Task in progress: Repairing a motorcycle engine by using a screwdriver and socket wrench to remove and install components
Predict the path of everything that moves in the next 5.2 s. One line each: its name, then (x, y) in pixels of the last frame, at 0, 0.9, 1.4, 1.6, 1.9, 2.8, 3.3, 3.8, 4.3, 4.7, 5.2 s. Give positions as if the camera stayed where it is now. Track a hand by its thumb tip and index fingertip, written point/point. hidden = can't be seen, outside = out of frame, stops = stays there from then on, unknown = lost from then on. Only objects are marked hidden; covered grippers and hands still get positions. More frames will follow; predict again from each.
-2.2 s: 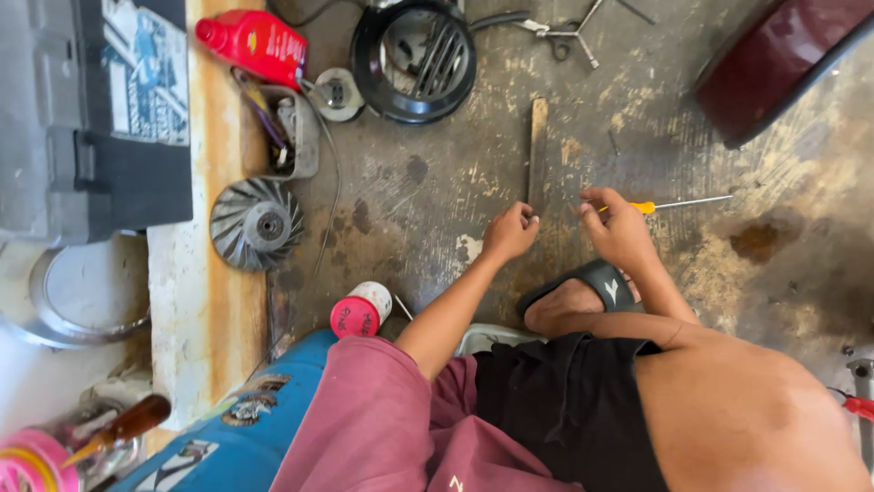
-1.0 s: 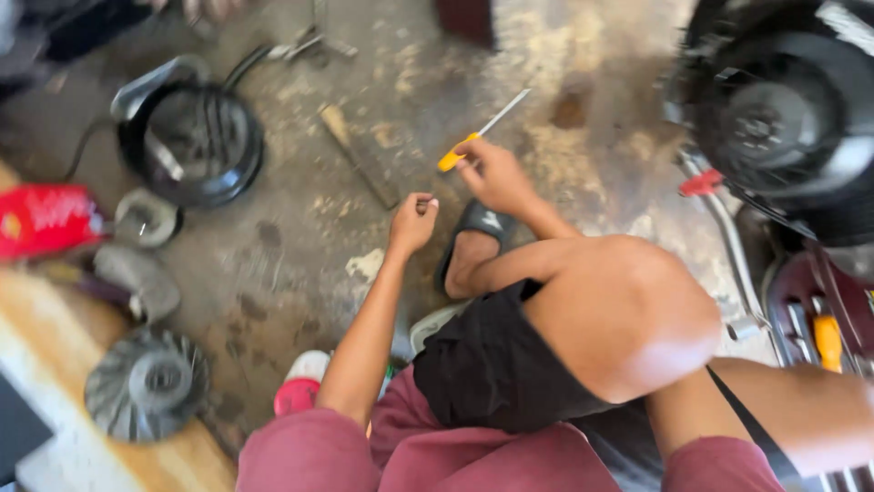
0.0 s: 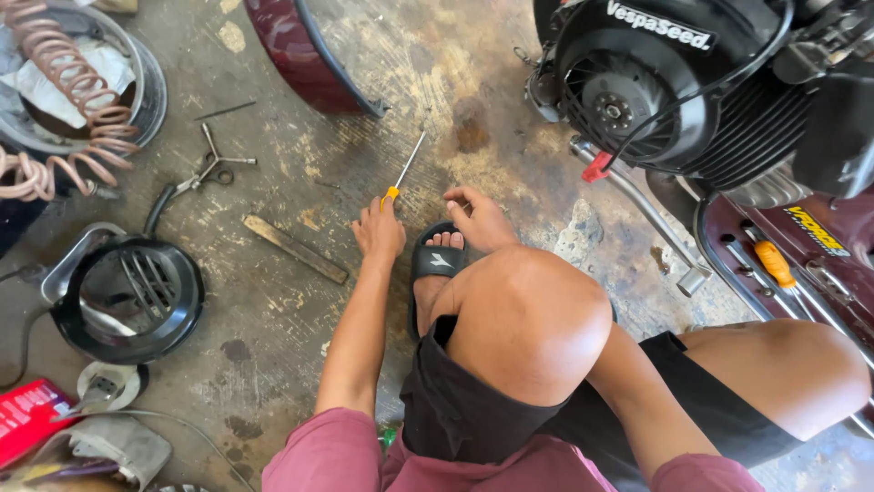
yellow-handled flathead screwdriver: (399, 183) (409, 183) (445, 123) (445, 113) (422, 141) (525, 102) (562, 68) (563, 65) (560, 66) (569, 59) (574, 67)
left hand: (399, 224)/(387, 200) (407, 217)/(397, 201) (415, 167)/(408, 132) (410, 161)/(403, 126) (391, 178)/(381, 151) (492, 140)/(462, 118) (540, 120)/(521, 88) (540, 116)/(524, 80) (542, 110)/(528, 74) (537, 99)/(528, 71) (534, 111)/(521, 61)
right hand: (453, 208)/(445, 199) (468, 199)/(455, 216) (492, 109)/(475, 103) (499, 94)/(481, 93) (536, 87)/(520, 86) (600, 62)/(578, 41) (629, 6)/(602, 3) (629, 8)/outside (627, 10)/outside (569, 76)/(614, 59) (543, 85)/(524, 55)

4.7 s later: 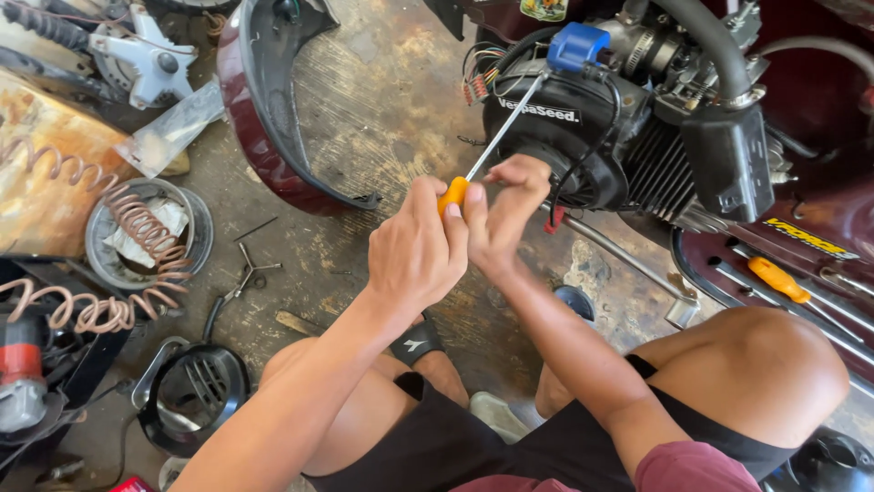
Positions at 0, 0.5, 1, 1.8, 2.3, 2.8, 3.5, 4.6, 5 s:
yellow-handled flathead screwdriver: (470, 174) (471, 182) (475, 183) (476, 186) (477, 190) (474, 185) (479, 180) stops
left hand: (451, 209)/(442, 188) (449, 220)/(429, 187) (457, 226)/(439, 210) (464, 221)/(443, 215) (452, 213)/(445, 220) (460, 244)/(433, 219) (460, 234)/(434, 214) (464, 229)/(436, 220) (461, 226)/(436, 224)
right hand: (471, 187)/(504, 167) (444, 204)/(432, 181) (483, 185)/(456, 173) (468, 190)/(456, 194) (465, 184)/(456, 191) (470, 188)/(456, 173) (470, 188)/(453, 180) (471, 185)/(453, 183) (475, 182)/(451, 175)

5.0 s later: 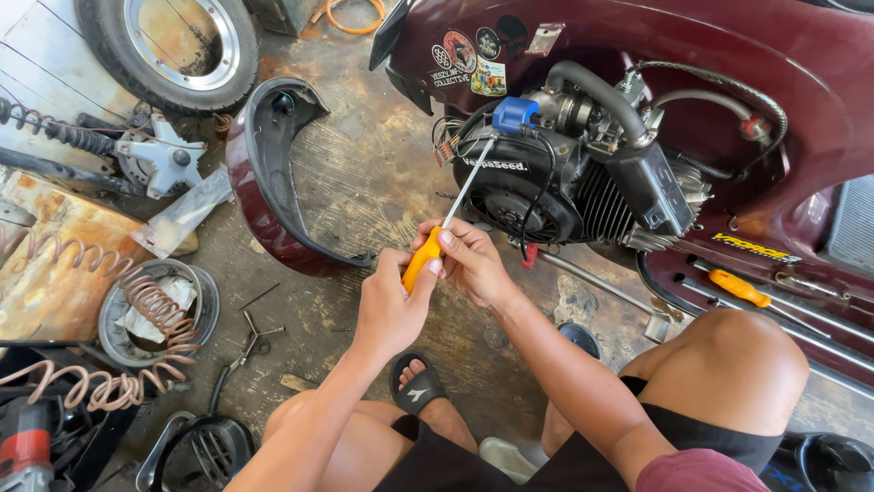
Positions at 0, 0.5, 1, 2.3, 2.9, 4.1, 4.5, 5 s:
left hand: (433, 266)/(414, 267) (431, 263)/(417, 270) (434, 269)/(417, 270) (430, 275)/(416, 271) (430, 268)/(413, 263) (425, 282)/(403, 269) (421, 275)/(408, 268) (411, 268)/(412, 268)

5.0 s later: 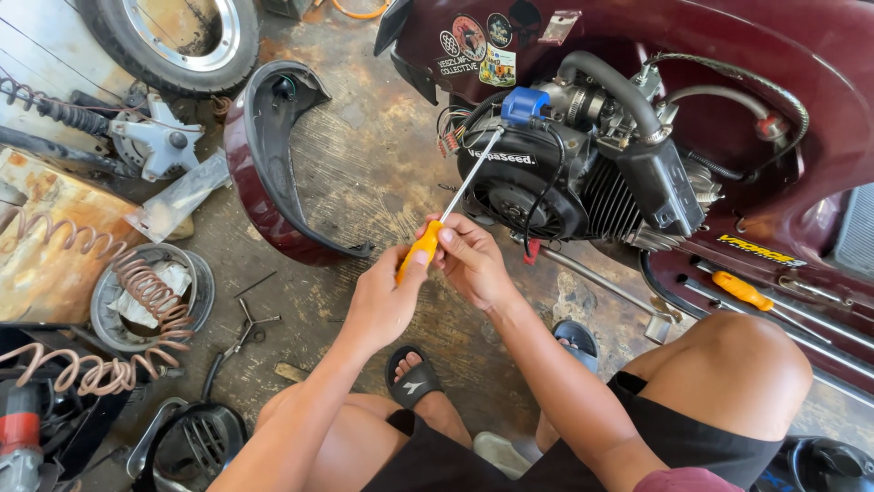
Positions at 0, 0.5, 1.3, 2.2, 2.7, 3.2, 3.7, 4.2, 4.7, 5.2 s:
left hand: (419, 257)/(419, 258) (412, 256)/(419, 265) (419, 267)/(407, 261) (418, 264)/(405, 256) (435, 266)/(412, 250) (427, 263)/(414, 251) (435, 268)/(414, 248) stops
right hand: (445, 229)/(431, 216) (443, 230)/(427, 218) (447, 230)/(424, 215) (441, 230)/(424, 218) (457, 207)/(444, 211) stops

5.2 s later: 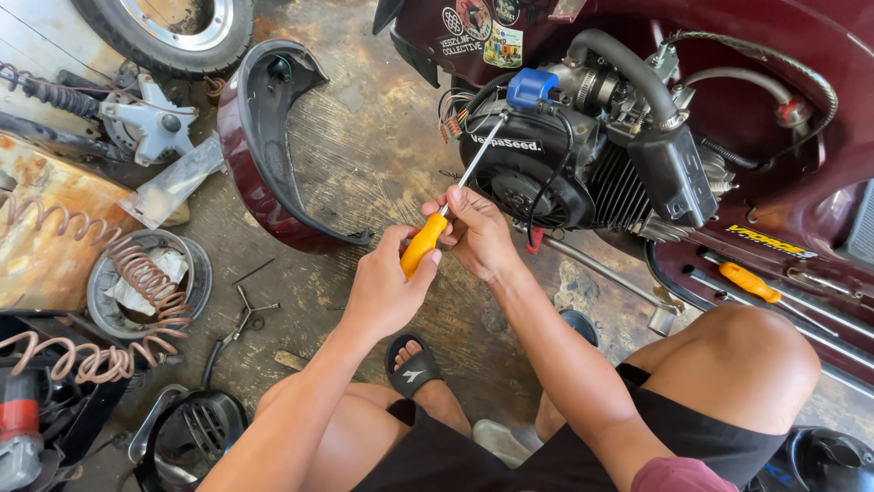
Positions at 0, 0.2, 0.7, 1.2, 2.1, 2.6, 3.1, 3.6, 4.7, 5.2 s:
yellow-handled flathead screwdriver: (444, 209) (442, 210) (441, 209) (442, 212) (451, 208) (450, 208) (449, 211) (440, 259) (485, 280) (483, 284)
left hand: (437, 257)/(418, 235) (435, 255)/(419, 236) (436, 254)/(418, 236) (437, 251)/(420, 234) (471, 129)/(461, 127) (505, 108)/(497, 109) (503, 113)/(496, 118) (443, 159)/(434, 158) (449, 284)/(452, 284) (449, 289)/(449, 281)
right hand: (454, 188)/(443, 199) (455, 187)/(443, 198) (451, 187)/(440, 199) (455, 189)/(440, 202) (462, 189)/(452, 200) (459, 190)/(451, 199) (458, 196)/(450, 198) (436, 246)/(432, 252) (479, 271)/(479, 276) (480, 275)/(478, 278)

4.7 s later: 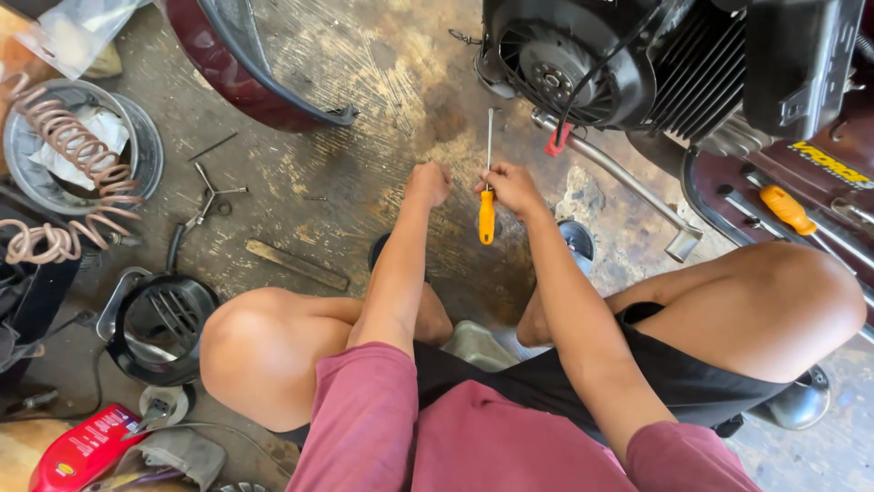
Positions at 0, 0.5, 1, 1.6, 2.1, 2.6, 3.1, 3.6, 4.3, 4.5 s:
yellow-handled flathead screwdriver: (488, 183) (485, 187) (445, 175) (421, 103) (421, 86) (414, 76) stops
left hand: (444, 184)/(448, 185) (444, 190)/(444, 181) (393, 113)/(389, 116) (422, 151)/(399, 143) (415, 131)/(397, 130) (409, 112)/(392, 114) (401, 89)/(386, 110) (404, 84)/(407, 128) (400, 110)/(385, 110) (398, 113)/(389, 107)
right hand: (483, 171)/(481, 178) (483, 176)/(479, 180) (440, 165)/(437, 166) (430, 84)/(418, 82) (432, 67)/(416, 65) (432, 61)/(414, 54) (430, 47)/(416, 46) (434, 48)/(420, 49) (434, 40)/(424, 49) (432, 37)/(420, 46)

